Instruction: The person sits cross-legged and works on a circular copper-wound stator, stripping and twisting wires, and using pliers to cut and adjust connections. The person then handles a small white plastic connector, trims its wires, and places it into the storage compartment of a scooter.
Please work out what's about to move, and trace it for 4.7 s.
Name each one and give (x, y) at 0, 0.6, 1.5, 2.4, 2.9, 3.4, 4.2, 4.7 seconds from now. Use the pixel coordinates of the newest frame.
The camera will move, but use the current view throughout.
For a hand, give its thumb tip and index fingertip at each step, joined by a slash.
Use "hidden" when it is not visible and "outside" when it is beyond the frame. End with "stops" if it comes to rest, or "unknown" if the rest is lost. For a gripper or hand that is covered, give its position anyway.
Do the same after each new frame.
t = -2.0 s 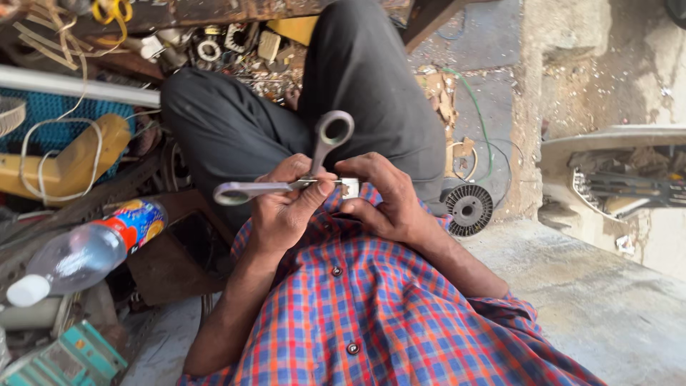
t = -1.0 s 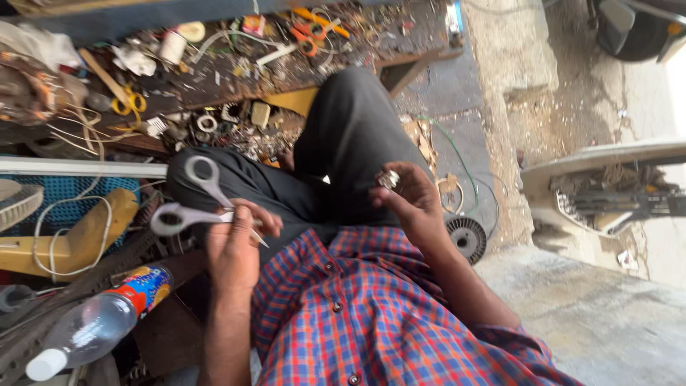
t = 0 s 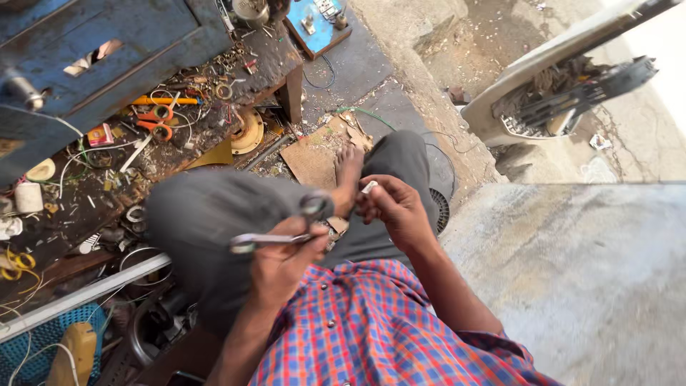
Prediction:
purple-grey handled scissors: (285, 231) (464, 37) outside outside outside outside outside outside
small white plastic connector: (370, 188) (470, 62) outside outside outside outside outside outside
left hand: (321, 238)/(320, 226) (495, 33)/(491, 23) outside outside outside outside outside outside
right hand: (374, 187)/(362, 180) (482, 70)/(461, 42) outside outside outside outside outside outside

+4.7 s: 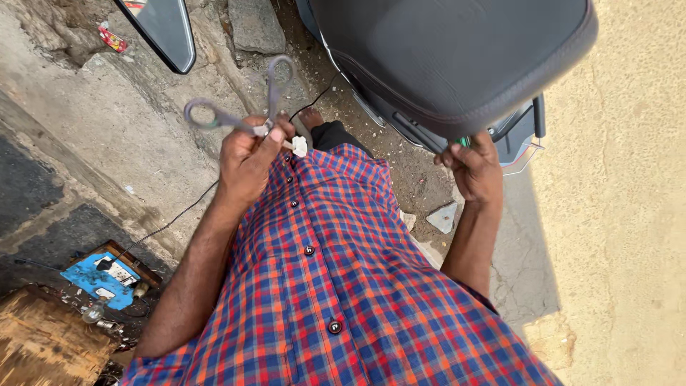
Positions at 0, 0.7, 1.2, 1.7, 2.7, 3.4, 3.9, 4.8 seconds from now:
purple-grey handled scissors: (255, 120) (381, 124) (337, 148) (309, 181) (572, 172) (460, 93) hidden hidden
green-handled screwdriver: (464, 142) (397, 232) (435, 204) (429, 278) (545, 273) (362, 202) (374, 200) (389, 198)
dark grey scooter seat: (456, 54) (425, 152) (397, 181) (378, 215) (553, 159) (425, 121) (422, 130) (417, 149)
left hand: (279, 134)/(288, 131) (373, 156)/(383, 141) (340, 170)/(351, 169) (309, 210)/(326, 207) (529, 193)/(525, 147) (429, 130)/(415, 115) unknown
right hand: (454, 151)/(457, 126) (448, 173)/(436, 165) (453, 183)/(441, 182) (448, 209)/(452, 206) (545, 206)/(540, 192) (414, 176)/(424, 171) (425, 154)/(421, 144) (419, 197)/(418, 161)

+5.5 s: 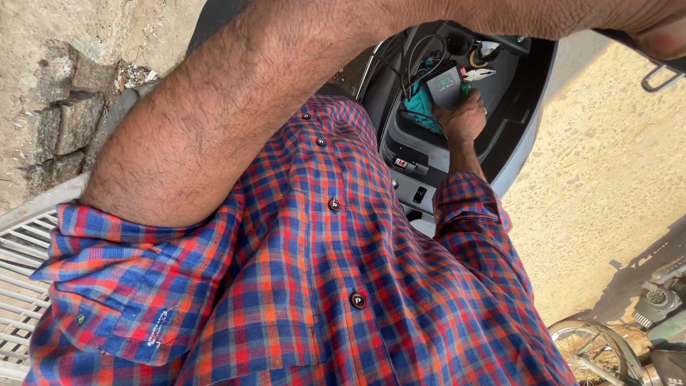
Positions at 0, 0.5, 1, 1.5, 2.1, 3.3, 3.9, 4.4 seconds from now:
purple-grey handled scissors: hidden hidden hidden outside (373, 143) (252, 125) (252, 155) (252, 186)
green-handled screwdriver: (466, 89) (453, 94) (464, 97) (522, 181) (503, 215) (408, 128) (410, 160) (348, 140)
dark grey scooter seat: (648, 51) (627, 73) (677, 70) outside (525, 44) (562, 157) stops
right hand: (433, 111)/(467, 98) (425, 111)/(459, 101) (437, 114)/(468, 108) (538, 161)/(523, 156) (515, 195)/(508, 178) (396, 139)/(398, 141) (402, 153)/(410, 160) (337, 145)/(337, 141)

